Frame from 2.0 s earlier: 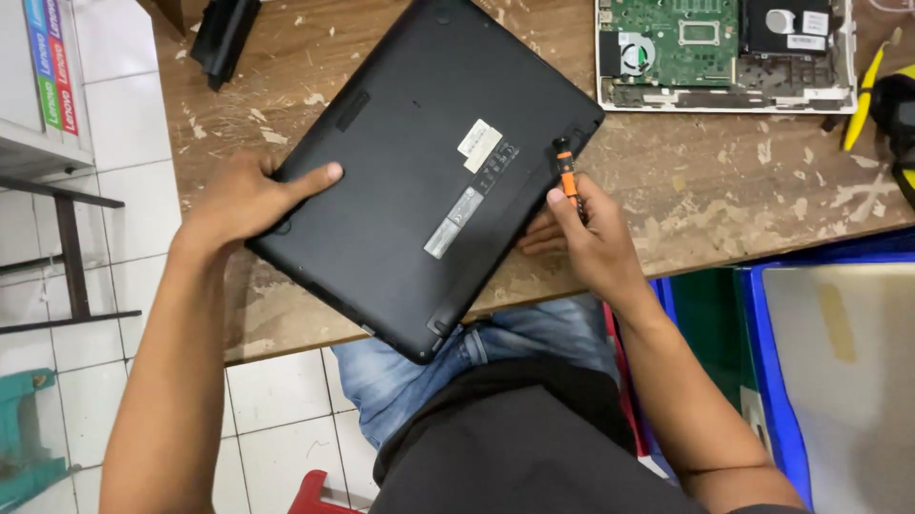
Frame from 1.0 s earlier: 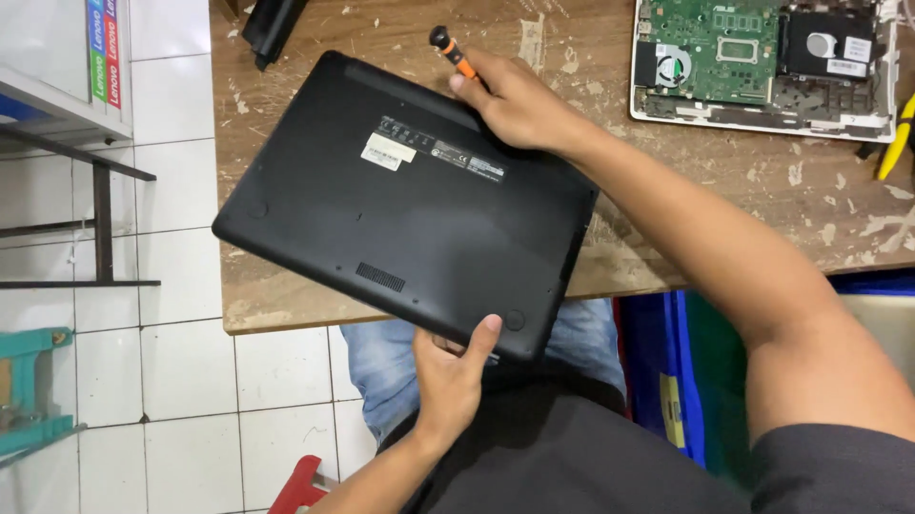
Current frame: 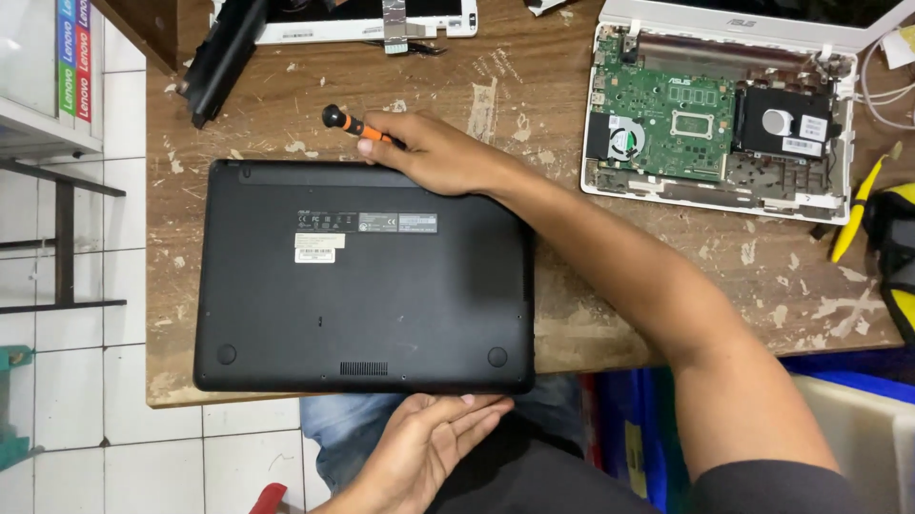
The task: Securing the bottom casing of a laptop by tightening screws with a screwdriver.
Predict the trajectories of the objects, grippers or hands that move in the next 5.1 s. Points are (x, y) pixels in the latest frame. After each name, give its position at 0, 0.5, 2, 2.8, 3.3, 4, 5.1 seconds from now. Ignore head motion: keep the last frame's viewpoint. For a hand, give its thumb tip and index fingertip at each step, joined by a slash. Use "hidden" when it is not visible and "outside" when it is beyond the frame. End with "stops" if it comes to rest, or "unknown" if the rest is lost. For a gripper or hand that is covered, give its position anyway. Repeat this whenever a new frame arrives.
orange and black screwdriver: (367, 133) (424, 104) (575, 118) (551, 121) (538, 134) (546, 135) (547, 135)
left hand: (473, 399)/(496, 406) (511, 419)/(530, 408) (494, 150)/(523, 143) (502, 150)/(523, 149) (508, 147)/(524, 145) (504, 152)/(523, 145) (511, 174)/(521, 153)
right hand: (360, 145)/(384, 161) (415, 124)/(407, 145) (540, 143)/(605, 76) (520, 148)/(570, 81) (509, 165)/(550, 100) (521, 168)/(558, 92) (522, 162)/(567, 96)

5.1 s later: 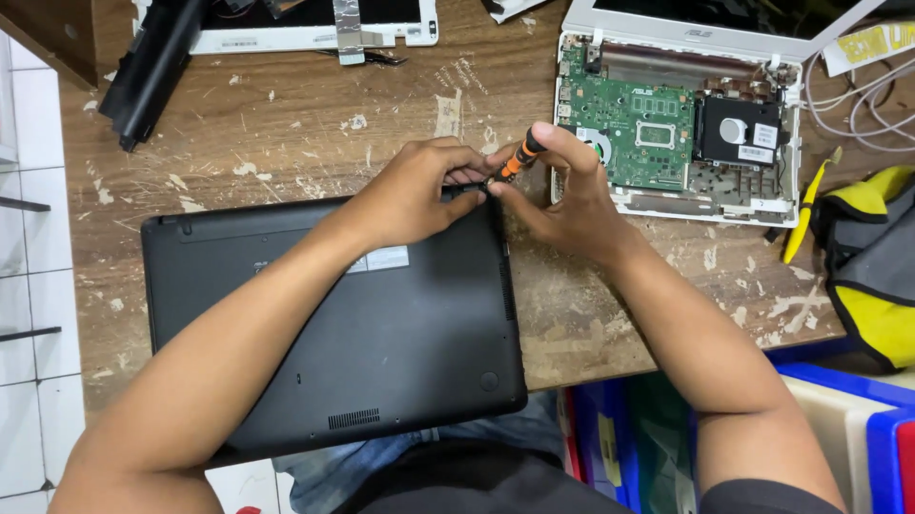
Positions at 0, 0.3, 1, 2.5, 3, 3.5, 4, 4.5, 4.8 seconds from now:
orange and black screwdriver: (516, 161) (516, 160) (517, 163) (521, 154) (517, 159) (509, 161) (518, 161) (518, 156) (528, 146)
left hand: (481, 198)/(490, 176) (480, 201)/(489, 177) (482, 202)/(488, 182) (487, 222)/(491, 188) stops
right hand: (491, 187)/(536, 124) (494, 183)/(530, 120) (496, 187)/(542, 125) (503, 178)/(547, 105) (499, 187)/(536, 119) (497, 186)/(527, 117) (498, 182)/(536, 115) (493, 187)/(539, 127) (512, 171)/(564, 115)

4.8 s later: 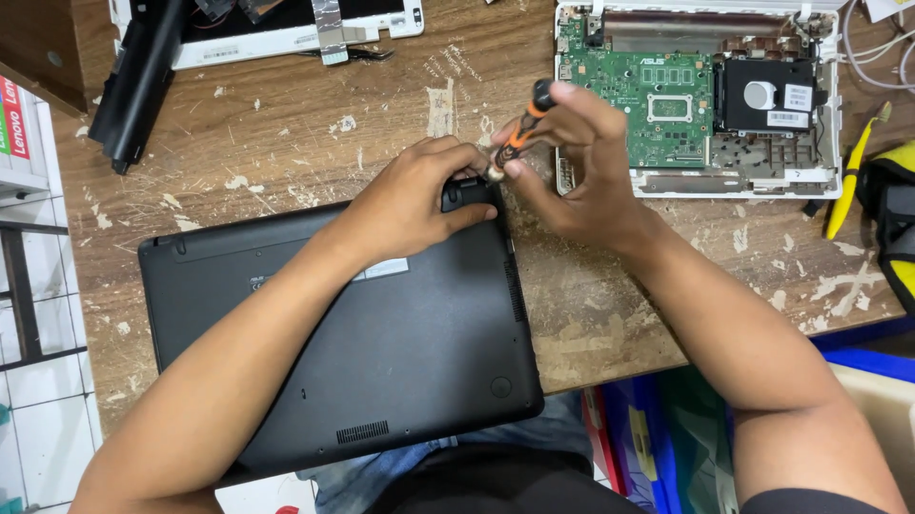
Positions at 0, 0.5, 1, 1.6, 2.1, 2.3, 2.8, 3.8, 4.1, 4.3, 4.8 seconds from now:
orange and black screwdriver: (520, 133) (561, 93) (547, 100) (524, 122) stops
left hand: (494, 217)/(490, 179) (499, 189)/(483, 190) (493, 175)/(481, 180) (497, 186)/(459, 199) (499, 191)/(450, 200) (499, 189)/(451, 197) (498, 188)/(448, 197) (492, 175)/(450, 194) (486, 171)/(454, 194) (486, 171)/(454, 194) (495, 186)/(459, 199)
right hand: (507, 161)/(556, 93) (534, 120)/(629, 31) (519, 130)/(600, 38) (503, 156)/(563, 63) (501, 165)/(562, 67) (502, 167)/(560, 70) (501, 166)/(559, 69) (504, 156)/(565, 58) (505, 155)/(565, 58) (504, 154)/(567, 59) (500, 159)/(562, 65)

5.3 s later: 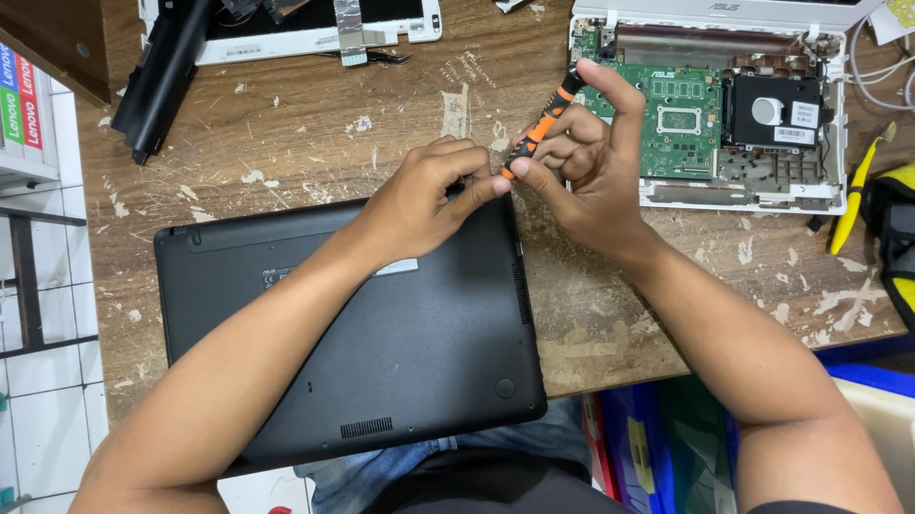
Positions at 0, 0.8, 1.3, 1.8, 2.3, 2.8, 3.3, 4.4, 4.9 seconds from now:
orange and black screwdriver: (540, 127) (539, 127) (538, 131) (529, 144) (415, 177) (411, 192) (385, 206) (349, 188) (368, 187)
left hand: (508, 184)/(467, 196) (507, 184)/(469, 201) (500, 187)/(473, 200) (384, 228)/(407, 191) (377, 231)/(403, 196) (386, 226)/(405, 192) (346, 215)/(400, 144) (356, 182)/(356, 155) (372, 196)/(372, 161)
right hand: (516, 163)/(582, 73) (511, 168)/(573, 77) (512, 167)/(576, 76) (508, 174)/(578, 82) (404, 197)/(435, 120) (403, 213)/(427, 151) (383, 223)/(376, 173) unknown

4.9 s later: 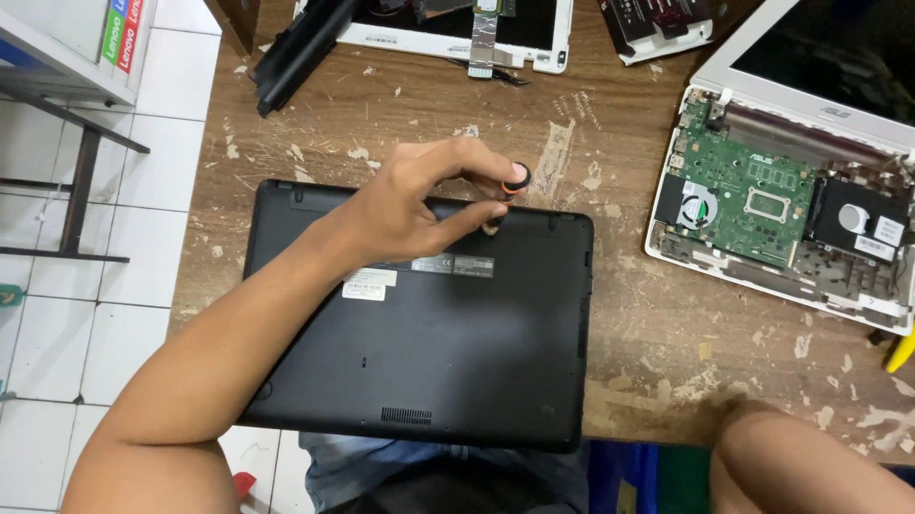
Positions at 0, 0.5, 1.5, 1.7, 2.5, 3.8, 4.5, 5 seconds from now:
orange and black screwdriver: (506, 196) (509, 212) (508, 202) (522, 212) (511, 213) (515, 202) (515, 210) (518, 209)
left hand: (505, 204)/(521, 174) (509, 210)/(519, 195) (514, 215)/(505, 203) (524, 227)/(511, 220) (526, 235)/(528, 191) (530, 223)/(525, 189) (518, 223)/(535, 200) (530, 232)/(526, 199)

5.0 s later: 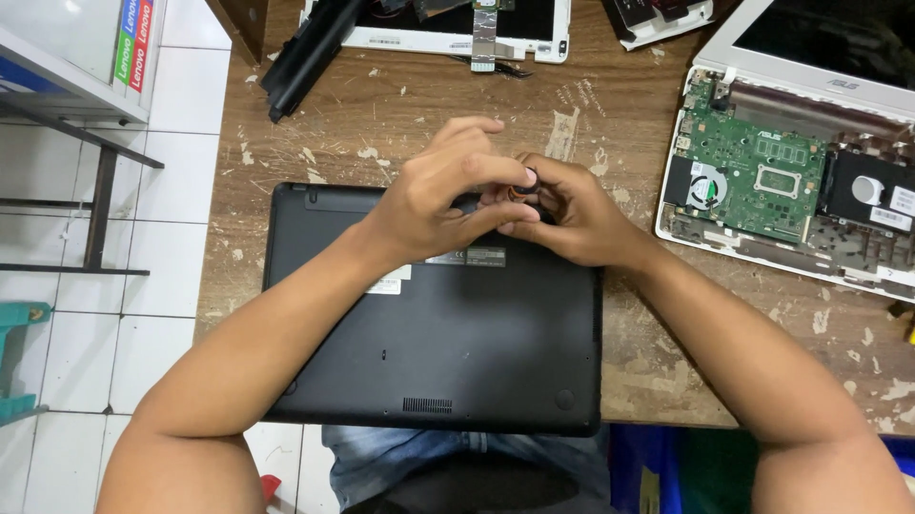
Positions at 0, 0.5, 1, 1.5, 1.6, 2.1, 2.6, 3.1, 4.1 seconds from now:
left hand: (534, 213)/(528, 181) (530, 213)/(523, 177) (529, 221)/(524, 178) (526, 216)/(526, 177) (516, 204)/(528, 181) (513, 194)/(529, 179) (515, 199)/(522, 173) (526, 207)/(523, 173) (510, 202)/(518, 175)
right hand: (499, 224)/(492, 194) (499, 228)/(484, 195) (507, 219)/(489, 195) (509, 218)/(486, 188) (510, 213)/(484, 194) stops

